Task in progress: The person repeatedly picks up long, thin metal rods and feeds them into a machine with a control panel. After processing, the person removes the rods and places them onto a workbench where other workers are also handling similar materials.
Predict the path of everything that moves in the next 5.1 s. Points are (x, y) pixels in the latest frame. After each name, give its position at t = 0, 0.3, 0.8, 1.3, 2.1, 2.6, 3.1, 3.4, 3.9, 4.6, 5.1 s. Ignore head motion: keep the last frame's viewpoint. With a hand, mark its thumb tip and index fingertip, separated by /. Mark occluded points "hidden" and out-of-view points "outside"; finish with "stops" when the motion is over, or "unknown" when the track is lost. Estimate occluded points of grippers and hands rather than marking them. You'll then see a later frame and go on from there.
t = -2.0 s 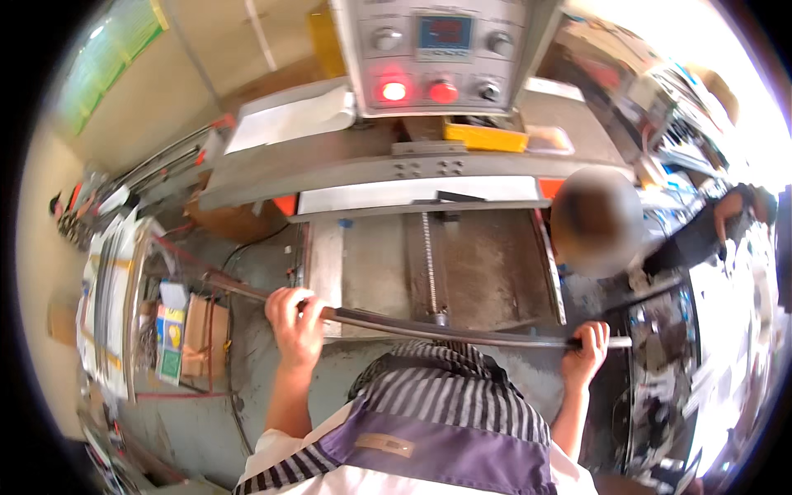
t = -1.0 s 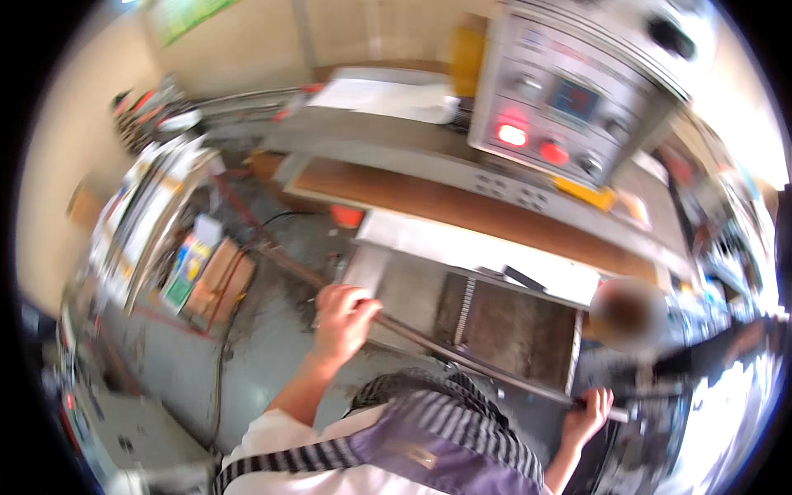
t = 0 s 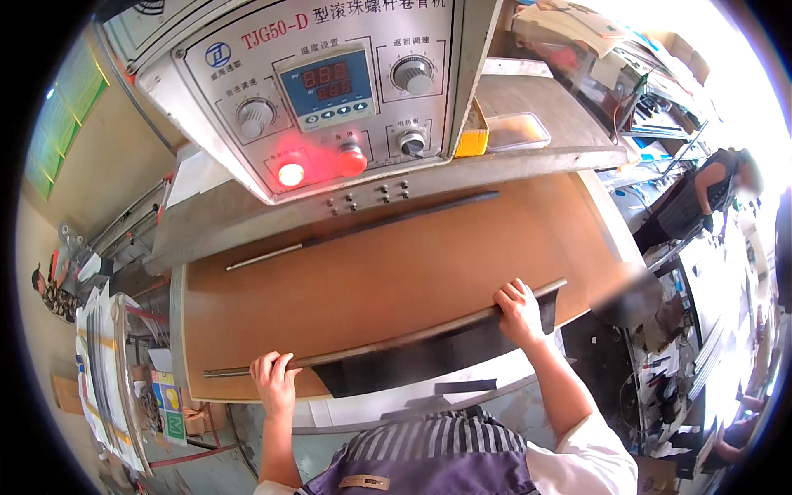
metal rod with black sheet wrap (1): (402, 340) (385, 276) (374, 231) (368, 226) (368, 226) (368, 226) (368, 226) (368, 226) hidden hidden hidden
metal rod with black sheet wrap (2): (365, 226) (365, 226) (365, 226) (408, 302) (375, 357) (382, 408) (569, 477) (637, 426) (666, 400) (677, 370) (700, 340)
left hand: (298, 369)/(289, 358) (296, 311)/(288, 302) (295, 252)/(282, 241) (332, 353)/(310, 332) (344, 372)/(332, 355) (329, 375)/(342, 374) outside (669, 448)/(658, 458) (670, 413)/(665, 414) (667, 385)/(659, 379) (653, 338)/(642, 345)
right hand: (504, 315)/(501, 305) (471, 251)/(467, 244) (447, 217)/(442, 210) (459, 299)/(465, 281) (495, 298)/(480, 274) (506, 399)/(503, 391) (554, 442)/(564, 438) (579, 471)/(593, 466) outside (623, 411)/(618, 419) (650, 383)/(655, 383)

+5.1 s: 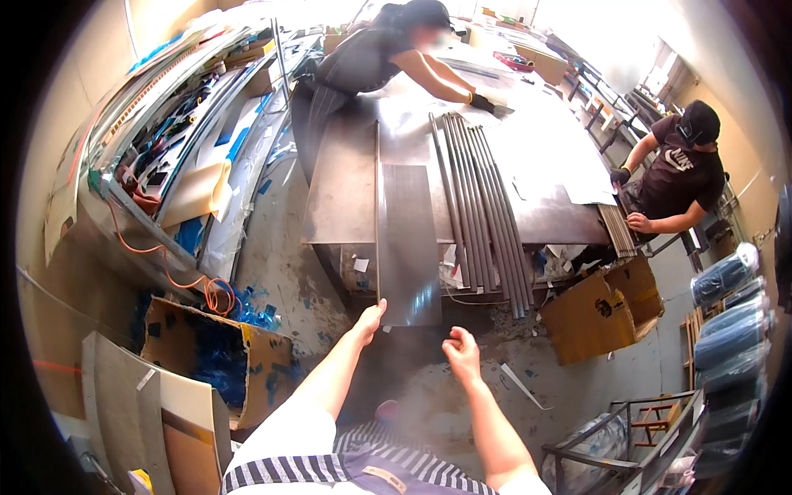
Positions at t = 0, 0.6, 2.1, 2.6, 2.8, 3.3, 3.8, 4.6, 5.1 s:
metal rod with black sheet wrap (3): (379, 223) (422, 313) outside hidden hidden hidden hidden hidden hidden
left hand: (385, 299)/(390, 309) (417, 375)/(415, 367) outside unknown
right hand: (444, 345)/(454, 328) (455, 412)/(459, 397) outside outside outside outside outside outside outside

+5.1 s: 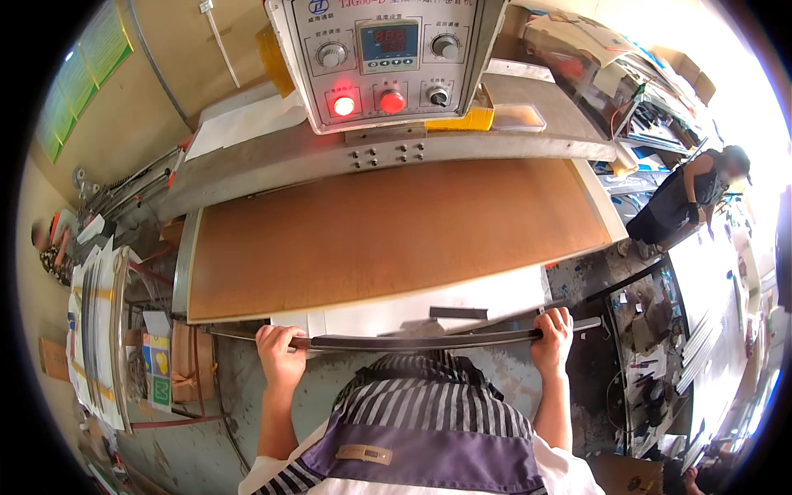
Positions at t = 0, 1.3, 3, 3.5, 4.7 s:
metal rod with black sheet wrap (1): hidden (262, 238) (391, 294) (402, 356) (647, 408)
metal rod with black sheet wrap (3): (415, 342) (383, 191) (398, 198) (398, 198) hidden
left hand: (302, 338)/(300, 337) (311, 209)/(301, 197) (353, 319)/(368, 318) (389, 355)/(399, 368) (664, 423)/(658, 430)
right hand: (541, 334)/(540, 329) (454, 187)/(451, 180) (507, 275)/(501, 270) (517, 382)/(518, 368) (550, 484)/(551, 484)

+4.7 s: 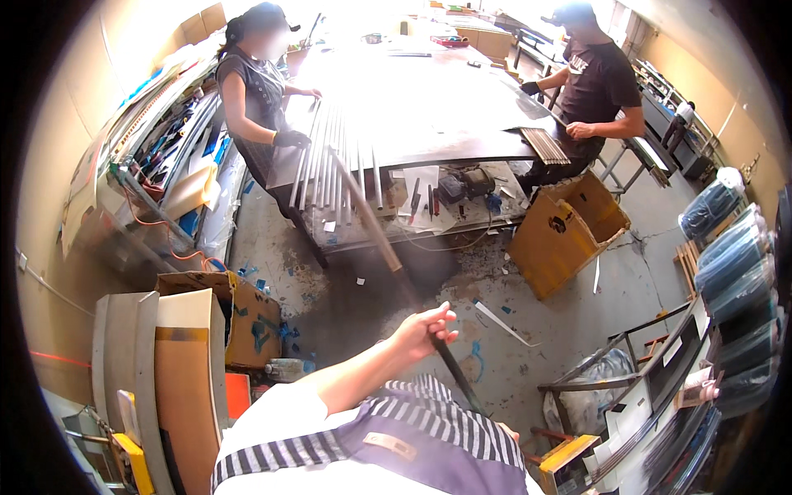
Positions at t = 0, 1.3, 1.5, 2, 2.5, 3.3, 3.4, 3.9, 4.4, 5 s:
metal rod with black sheet wrap (1): (418, 309) (376, 153) stops
metal rod with black sheet wrap (4): (535, 101) (535, 101) (535, 101) (535, 101) (535, 101) (496, 71) (487, 71) (412, 125) (447, 377) outside
left hand: (443, 304)/(451, 316) (338, 291)/(334, 289) (338, 364)/(330, 363) (364, 356)/(358, 359) (389, 352)/(383, 358) (453, 152)/(452, 158) (447, 154)/(446, 160) (457, 249)/(460, 260) (504, 475)/(509, 487) outside
right hand: (486, 433)/(488, 427) (415, 253)/(414, 248) (454, 279)/(451, 279) (466, 280)/(464, 280) (512, 213)/(503, 224) (473, 189)/(461, 193) (478, 202)/(467, 207) (435, 153)/(427, 135) (373, 302)/(354, 309) (269, 452)/(254, 464)

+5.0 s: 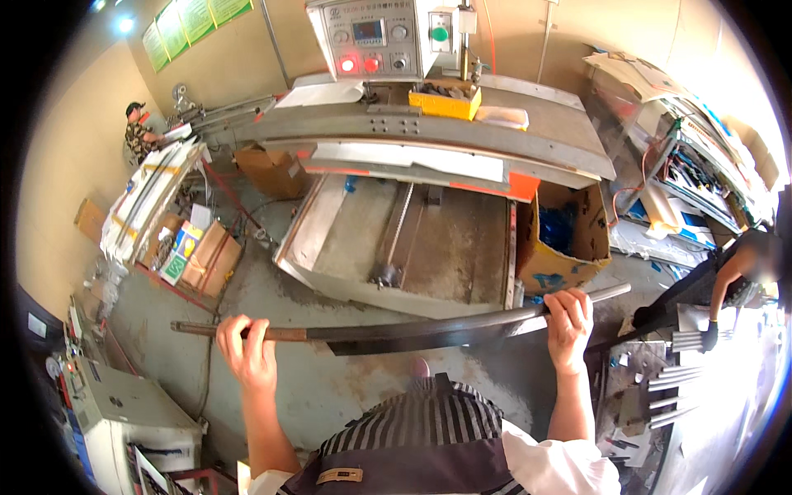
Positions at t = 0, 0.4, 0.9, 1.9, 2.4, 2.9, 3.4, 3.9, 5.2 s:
metal rod with black sheet wrap (3): hidden hidden hidden hidden (300, 166) (386, 218) (381, 230) (376, 220) (491, 412)
metal rod with black sheet wrap (4): (415, 328) (367, 236) (333, 186) (390, 164) (404, 159) (405, 152) stops
left hand: (266, 335)/(262, 323) (248, 245)/(246, 233) (252, 181)/(253, 170) (322, 163)/(321, 155) (343, 154)/(336, 143) (326, 196)/(322, 180) (330, 204)/(330, 189) (331, 206)/(329, 187) (500, 394)/(514, 389)
right hand: (549, 313)/(549, 297) (484, 229)/(479, 207) (412, 192)/(409, 174) (433, 168)/(436, 161) (439, 162)/(448, 156) (421, 200)/(432, 193) (455, 73)/(452, 45) (389, 261)/(398, 242) outside

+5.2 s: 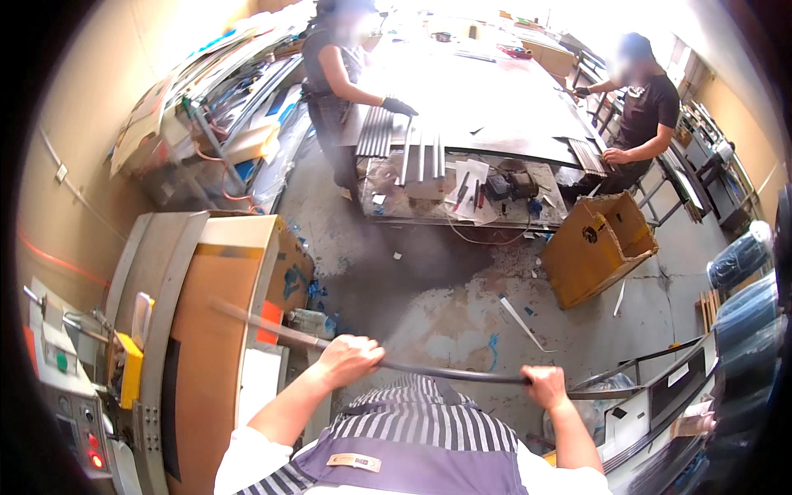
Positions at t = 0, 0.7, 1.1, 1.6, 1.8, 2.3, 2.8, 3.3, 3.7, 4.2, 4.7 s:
metal rod with black sheet wrap (3): (402, 368) (485, 217) (464, 174) (434, 138) stops
left hand: (379, 370)/(372, 359) (444, 260)/(456, 237) (389, 237)/(390, 224) (417, 220)/(413, 212) (438, 212)/(434, 206) (447, 216)/(443, 216) (450, 226)/(443, 229) (455, 241)/(451, 233) (412, 319)/(406, 315) (419, 343)/(412, 342) (458, 298)/(447, 297)
right hand: (519, 382)/(522, 375) (498, 306)/(502, 313) (464, 224)/(468, 229) (469, 151)/(476, 146) (486, 134)/(499, 132) (465, 127)/(477, 120) (468, 140)/(473, 126) (504, 229)/(502, 222) (518, 266)/(519, 264) (524, 258)/(526, 258) (577, 213)/(580, 212)

